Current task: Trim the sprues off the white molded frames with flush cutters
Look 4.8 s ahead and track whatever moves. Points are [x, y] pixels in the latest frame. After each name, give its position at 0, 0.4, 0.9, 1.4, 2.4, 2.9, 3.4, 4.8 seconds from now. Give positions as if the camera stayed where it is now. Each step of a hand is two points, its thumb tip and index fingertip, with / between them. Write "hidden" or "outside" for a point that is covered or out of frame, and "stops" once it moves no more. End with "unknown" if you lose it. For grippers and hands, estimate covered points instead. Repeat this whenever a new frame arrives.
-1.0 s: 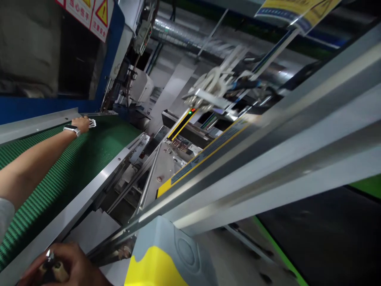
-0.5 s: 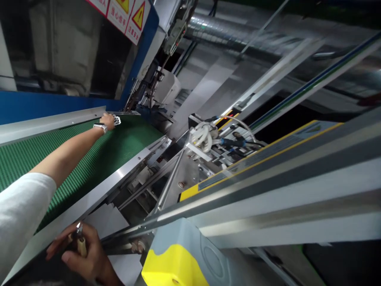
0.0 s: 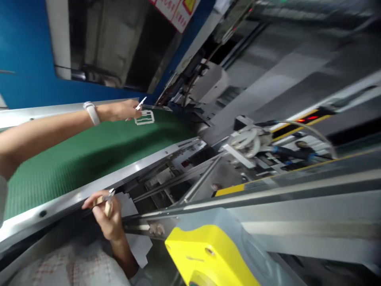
flush cutters: [108, 203] [97, 248] outside outside outside outside outside outside
white molded plastic frames: [143, 114] [20, 245] outside outside outside outside outside hidden
left hand: [142, 115]/[139, 116] [8, 267]/[10, 245] outside outside outside outside outside outside
right hand: [90, 208]/[87, 202] [61, 248]/[76, 240] outside unknown

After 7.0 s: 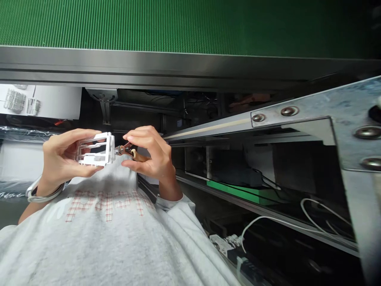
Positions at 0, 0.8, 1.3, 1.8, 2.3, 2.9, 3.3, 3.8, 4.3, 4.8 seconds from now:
flush cutters: [127, 150] [131, 155] [133, 157] [130, 156] [134, 149] [132, 149] [132, 151] [130, 150] [128, 147] [133, 140]
white molded plastic frames: [96, 150] [100, 154] [102, 155] [100, 154] [103, 169] [100, 145] [103, 146] [101, 145] [100, 143] [99, 154]
left hand: [105, 163]/[97, 133] [105, 164]/[104, 139] [109, 165]/[108, 140] [107, 164]/[106, 139] [110, 188]/[111, 146] [108, 156]/[105, 127] [112, 164]/[109, 131] [110, 163]/[107, 128] [108, 163]/[104, 125] [108, 174]/[106, 134]
right hand: [120, 168]/[125, 142] [128, 162]/[130, 149] [128, 163]/[132, 152] [126, 163]/[129, 153] [126, 153]/[132, 146] [126, 155]/[130, 142] [124, 157]/[127, 144] [125, 155]/[128, 142] [124, 152]/[127, 141] [125, 143]/[130, 137]

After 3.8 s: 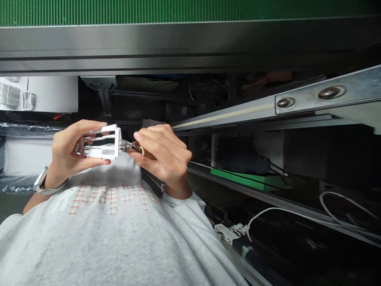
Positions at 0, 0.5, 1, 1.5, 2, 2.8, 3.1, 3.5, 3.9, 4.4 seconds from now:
flush cutters: [132, 147] [130, 144] [135, 135] [133, 136] [132, 143] [134, 142] [135, 143] [132, 141] [137, 141] [128, 144]
white molded plastic frames: [101, 143] [99, 141] [98, 154] [95, 134] [98, 132] [101, 135] [101, 134] [101, 136] [100, 135] [93, 138]
left hand: [112, 162]/[105, 124] [110, 161]/[101, 121] [110, 174]/[104, 131] [105, 146]/[90, 115] [108, 142]/[89, 117] [116, 145]/[92, 124] [116, 144]/[92, 122] [115, 144]/[91, 123] [114, 144]/[87, 123] [110, 149]/[77, 125]
right hand: [127, 153]/[130, 139] [126, 149]/[128, 137] [127, 139]/[132, 132] [126, 139]/[130, 131] [121, 143]/[124, 142] [125, 141]/[128, 141] [126, 141]/[127, 142] [124, 140]/[127, 143] [127, 141]/[131, 142] [120, 144]/[124, 137]

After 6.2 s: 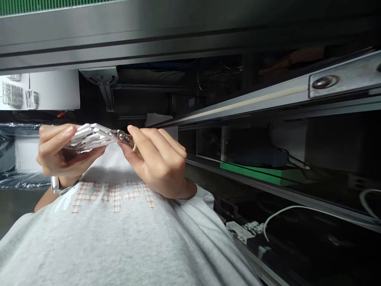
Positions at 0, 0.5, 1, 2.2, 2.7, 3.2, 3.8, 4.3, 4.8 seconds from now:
flush cutters: [126, 139] [122, 137] [118, 135] [114, 136] [109, 133] [107, 134] [113, 140] [110, 135] [106, 135]
white molded plastic frames: hidden hidden [82, 135] [79, 136] [74, 133] [72, 135] [77, 139] [74, 133] [74, 136]
right hand: [119, 142]/[127, 129] [114, 140]/[121, 126] [111, 139]/[117, 125] [109, 137]/[115, 129] [103, 136]/[111, 126] [102, 138]/[107, 130] [108, 143]/[111, 128] [106, 137]/[110, 126] [104, 137]/[104, 126]

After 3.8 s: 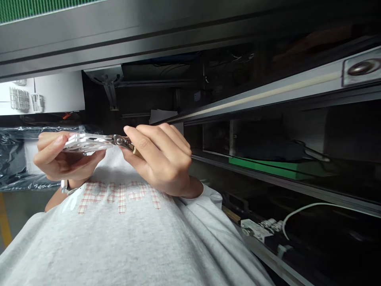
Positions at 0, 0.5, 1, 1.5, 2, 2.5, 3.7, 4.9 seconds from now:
flush cutters: [124, 143] [121, 138] [117, 138] [115, 138] [123, 143] [126, 144] [130, 130] [144, 132]
white molded plastic frames: [88, 143] [85, 138] [84, 140] [84, 140] [84, 142] [89, 141] [87, 135] [130, 137]
left hand: [103, 150]/[66, 143] [103, 146]/[70, 137] [99, 146]/[62, 142] [89, 137]/[57, 143] [104, 150]/[67, 139] [104, 143]/[75, 134] [102, 145]/[73, 122] [130, 158]/[130, 127]
right hand: [120, 146]/[121, 131] [117, 141]/[120, 129] [115, 141]/[114, 129] [111, 141]/[115, 130] [118, 146]/[118, 137] [120, 148]/[124, 137] [106, 137]/[116, 132] [121, 151]/[123, 122]

